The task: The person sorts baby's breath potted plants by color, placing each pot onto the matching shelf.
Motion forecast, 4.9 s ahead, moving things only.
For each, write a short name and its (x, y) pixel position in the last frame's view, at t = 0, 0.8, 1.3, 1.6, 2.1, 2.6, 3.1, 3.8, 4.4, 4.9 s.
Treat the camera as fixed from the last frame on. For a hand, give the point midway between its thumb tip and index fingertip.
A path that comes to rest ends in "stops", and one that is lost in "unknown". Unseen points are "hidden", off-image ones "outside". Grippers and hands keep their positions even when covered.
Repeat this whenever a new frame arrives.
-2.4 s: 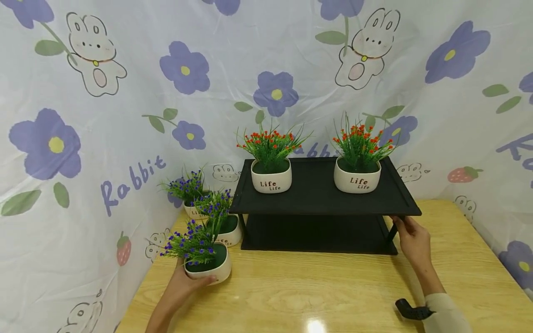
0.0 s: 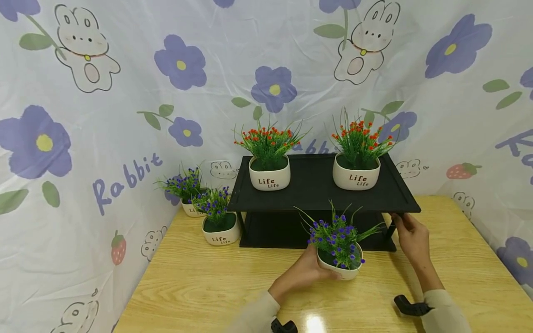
purple baby's breath in white pot: (339, 253) (359, 250) (358, 242) (359, 239) (356, 233) (355, 224) (357, 219) stops
left hand: (327, 248) (344, 248) (344, 241) (344, 238) (342, 228) (341, 214) (342, 206) (340, 207) (341, 207) (337, 207)

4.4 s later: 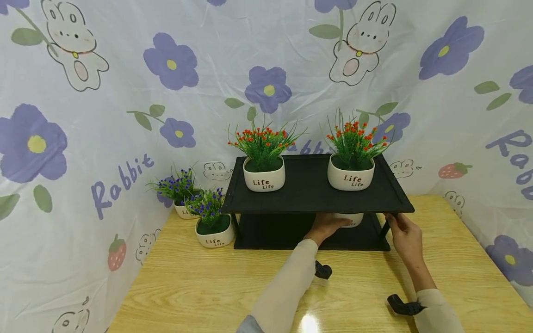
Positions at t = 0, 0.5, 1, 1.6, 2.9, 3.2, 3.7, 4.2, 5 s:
left hand: (336, 207) (332, 208) (317, 205) (302, 212) (234, 229) (206, 230) (187, 223) (196, 225) (205, 226)

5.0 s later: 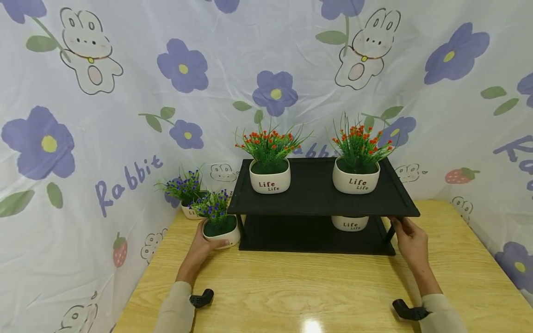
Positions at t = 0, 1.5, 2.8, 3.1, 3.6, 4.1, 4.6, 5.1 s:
purple baby's breath in white pot: (219, 226) (207, 236) (255, 250) (279, 253) (306, 258) (313, 252) (312, 241) (313, 234)
left hand: (211, 227) (199, 237) (247, 252) (268, 254) (294, 256) (302, 250) (300, 242) (299, 230)

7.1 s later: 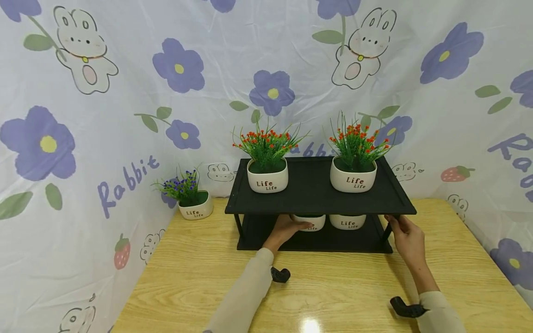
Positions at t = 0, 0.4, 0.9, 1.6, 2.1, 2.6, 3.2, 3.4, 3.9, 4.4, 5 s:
left hand: (297, 210) (298, 210) (285, 210) (256, 226) (226, 223) (201, 217) (182, 210) (179, 208) (181, 202) (184, 203) (189, 204)

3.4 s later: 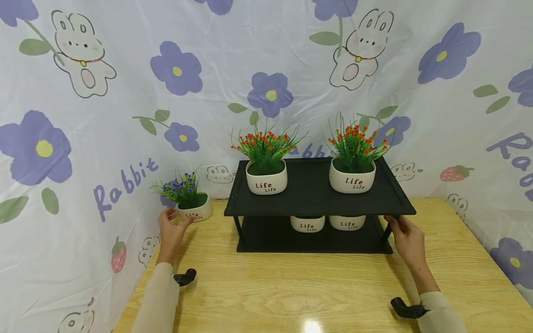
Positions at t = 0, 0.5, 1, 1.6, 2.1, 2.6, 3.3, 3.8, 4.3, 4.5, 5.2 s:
purple baby's breath in white pot: (192, 200) (192, 200) (194, 200) (196, 204) (196, 205) (196, 207) (196, 209) (197, 208) (196, 212) (194, 215) (194, 225)
left hand: (178, 210) (181, 204) (184, 205) (188, 206) (189, 206) (190, 206) (188, 207) (191, 207) (189, 210) (188, 213) (191, 223)

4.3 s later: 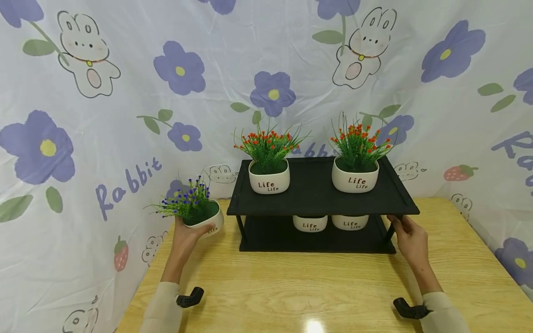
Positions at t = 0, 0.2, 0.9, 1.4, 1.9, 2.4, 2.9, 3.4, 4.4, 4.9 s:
purple baby's breath in white pot: (199, 212) (197, 214) (197, 225) (204, 228) (220, 233) (241, 237) (266, 247) (273, 251) (272, 239) (275, 232)
left hand: (192, 209) (190, 213) (194, 223) (205, 229) (221, 236) (240, 239) (263, 250) (269, 255) (261, 237) (266, 230)

